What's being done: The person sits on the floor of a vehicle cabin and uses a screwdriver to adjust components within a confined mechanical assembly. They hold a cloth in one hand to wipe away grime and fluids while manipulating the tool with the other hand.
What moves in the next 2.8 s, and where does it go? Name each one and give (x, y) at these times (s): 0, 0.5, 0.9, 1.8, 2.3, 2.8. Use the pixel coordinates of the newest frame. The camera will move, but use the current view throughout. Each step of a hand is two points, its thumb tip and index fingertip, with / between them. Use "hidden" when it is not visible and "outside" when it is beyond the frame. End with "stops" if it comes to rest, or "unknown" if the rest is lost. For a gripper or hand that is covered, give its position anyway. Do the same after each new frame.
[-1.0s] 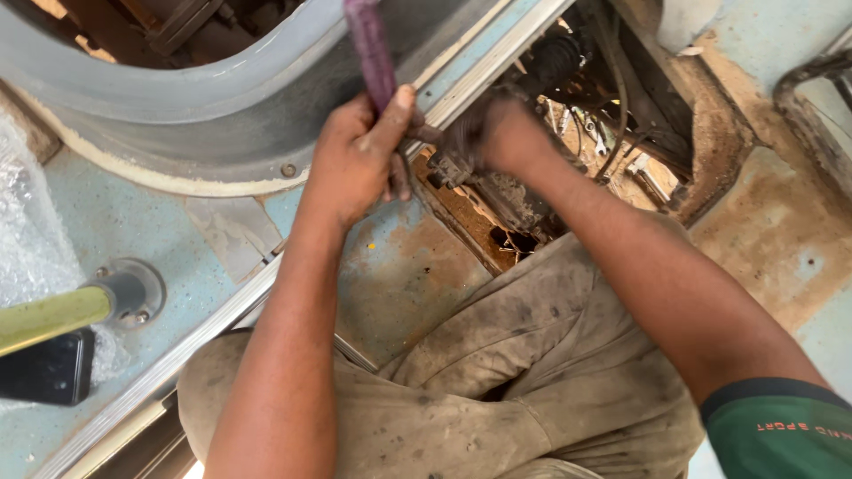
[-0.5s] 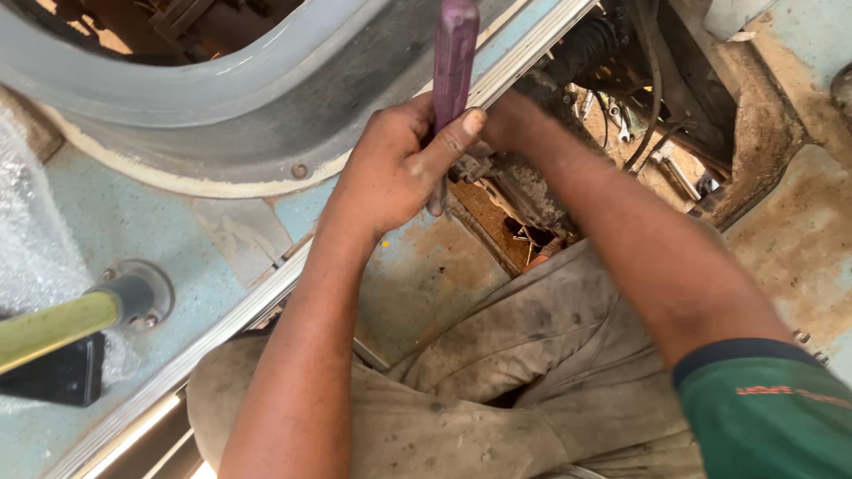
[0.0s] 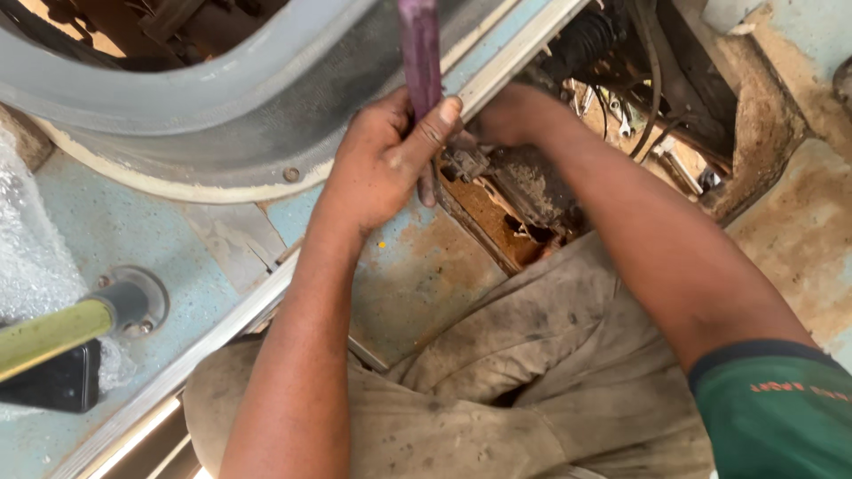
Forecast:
purple-handled screwdriver: (423, 80) (438, 86) (432, 92) (457, 118) (464, 122) (461, 91)
dirty gray cloth: hidden hidden hidden (614, 99) (566, 153) (602, 124)
left hand: (456, 105)/(458, 121) (473, 110)/(468, 129) (468, 108)/(463, 124) (492, 134)/(456, 131) (486, 134)/(447, 130) (473, 119)/(432, 113)
right hand: (473, 121)/(475, 110) (457, 117)/(457, 105) (472, 127)/(469, 101) (609, 106)/(608, 87) (581, 150)/(561, 133) (610, 127)/(592, 94)

